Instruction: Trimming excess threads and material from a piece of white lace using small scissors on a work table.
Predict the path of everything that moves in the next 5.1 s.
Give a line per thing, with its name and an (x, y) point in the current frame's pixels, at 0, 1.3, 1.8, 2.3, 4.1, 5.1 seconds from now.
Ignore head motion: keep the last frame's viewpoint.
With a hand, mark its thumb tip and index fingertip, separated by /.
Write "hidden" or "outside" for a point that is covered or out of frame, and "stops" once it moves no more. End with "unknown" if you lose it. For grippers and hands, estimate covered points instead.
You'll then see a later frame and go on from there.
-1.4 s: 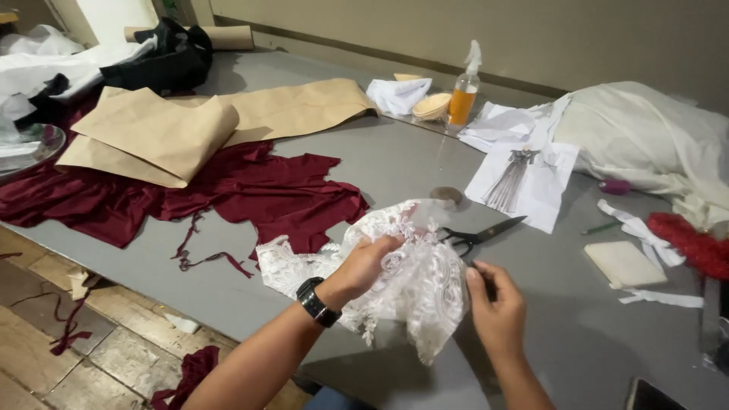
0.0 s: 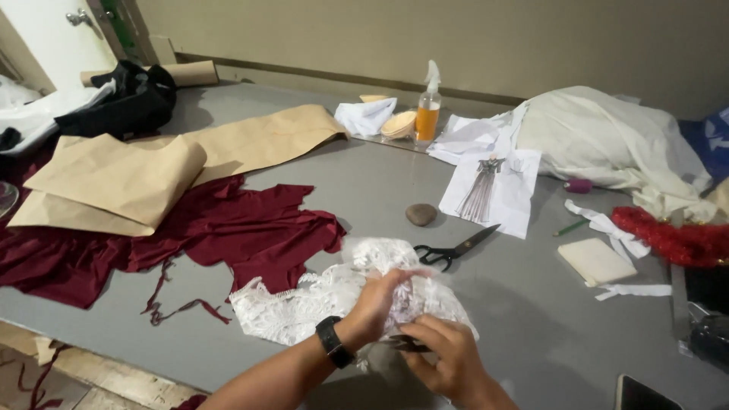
small black thread snips: (407, 343) (441, 307) stops
left hand: (406, 271)/(428, 274) (397, 294)/(399, 287) (413, 322)/(414, 298) (387, 303)/(404, 289) (417, 318)/(425, 311) (378, 282)/(390, 295)
right hand: (404, 349)/(401, 330) (434, 308)/(435, 296) (438, 309)/(438, 300) (431, 310)/(433, 294) (435, 312)/(432, 299) (439, 307)/(440, 298)

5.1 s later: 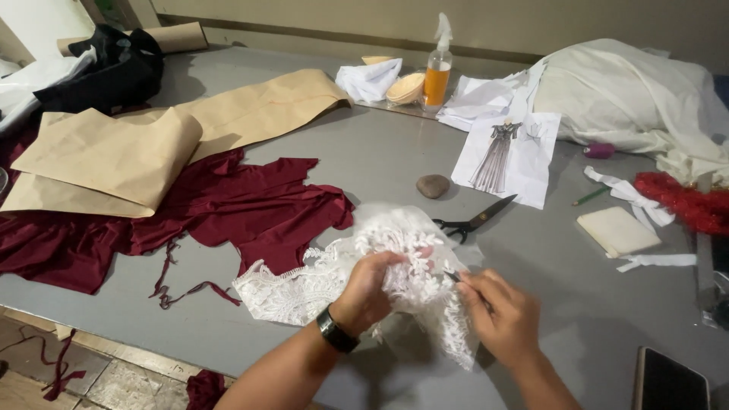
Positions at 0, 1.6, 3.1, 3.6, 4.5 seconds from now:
left hand: (397, 261)/(410, 275) (416, 283)/(436, 275) (439, 288)/(442, 296) (439, 284)/(442, 292) (439, 285)/(446, 290)

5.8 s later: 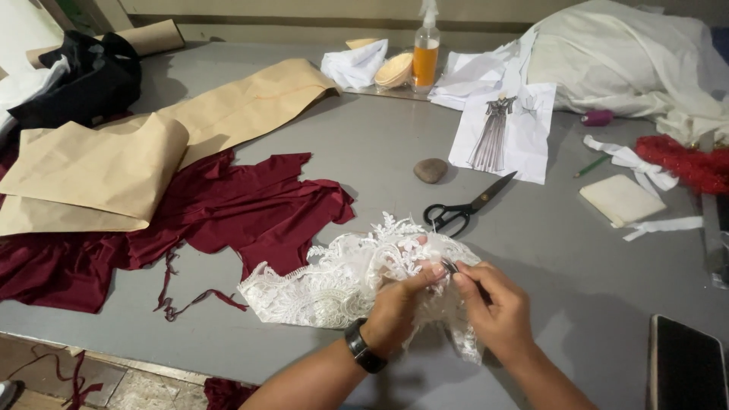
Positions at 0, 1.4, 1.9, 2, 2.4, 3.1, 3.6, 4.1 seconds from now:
white lace piece: (359, 278) (372, 270) (366, 274) stops
small black thread snips: (461, 276) (485, 267) (479, 273) (479, 274) (475, 283) (472, 291) (481, 299) (471, 271)
left hand: (445, 273)/(450, 270) (424, 256)/(428, 244) (435, 274)/(447, 254) (455, 285)/(462, 255) (445, 303)/(445, 288) (447, 298)/(442, 294) (451, 306)/(446, 300) (398, 268)/(437, 260)
right hand: (460, 280)/(457, 267) (479, 266)/(473, 273) (469, 272)/(466, 282) (469, 273)/(468, 287) (470, 286)/(466, 288) (468, 294)/(468, 302) (470, 303)/(471, 311) (465, 276)/(466, 264)

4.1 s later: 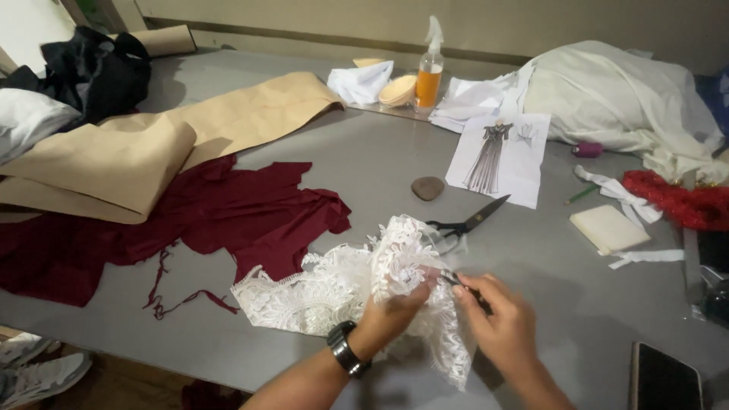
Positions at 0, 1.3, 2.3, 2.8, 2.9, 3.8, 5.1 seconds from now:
small black thread snips: (465, 288) (454, 296) (448, 294) (443, 287) (442, 287) (453, 289) (480, 281)
left hand: (392, 282)/(431, 276) (413, 287)/(421, 273) (425, 277)/(429, 270) (434, 286)/(439, 283) (434, 285)/(436, 284) (431, 298)/(437, 282) (433, 281)/(417, 265)
right hand: (459, 292)/(460, 281) (448, 300)/(446, 288) (444, 300)/(444, 284) (443, 299)/(441, 286) (443, 299)/(441, 286) (454, 297)/(447, 288) (479, 283)/(476, 283)

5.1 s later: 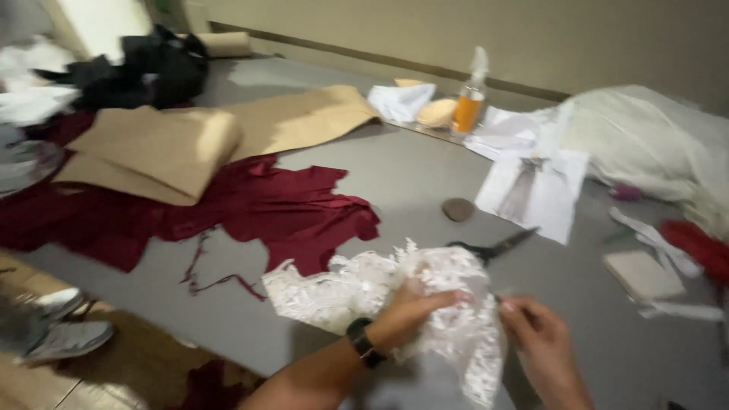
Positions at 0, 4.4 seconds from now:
white lace piece: (393, 298) (394, 332)
left hand: (464, 296)/(448, 280) outside

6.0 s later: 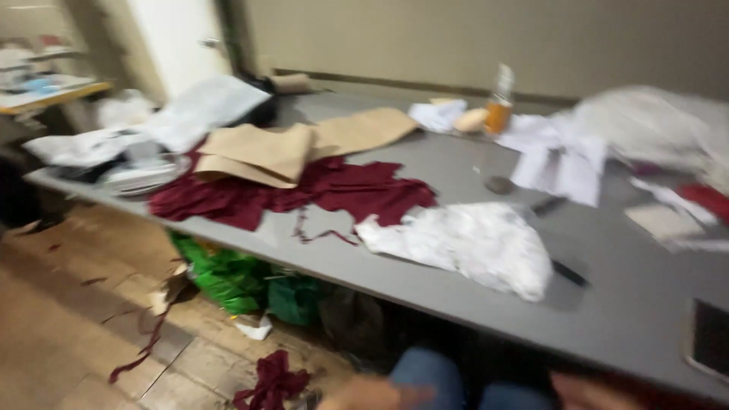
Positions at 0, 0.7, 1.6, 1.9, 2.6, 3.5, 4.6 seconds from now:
white lace piece: (469, 245) (480, 242) (479, 237) (479, 228) (480, 227) (476, 224) (476, 220)
small black thread snips: (568, 273) hidden (569, 201) (567, 196) (559, 209) (580, 196) (575, 200)
left hand: outside/(433, 375) (466, 213)/(447, 239) (499, 210)/(511, 214) (543, 205)/(525, 211) (546, 205)/(522, 207) (556, 207)/(539, 224) (537, 209)/(542, 204)
right hand: (606, 399)/(588, 378) (557, 265)/(553, 260) (538, 212)/(545, 206) (539, 202)/(539, 195) (531, 229)/(535, 219) (554, 197)/(553, 200) (565, 194)/(565, 200)

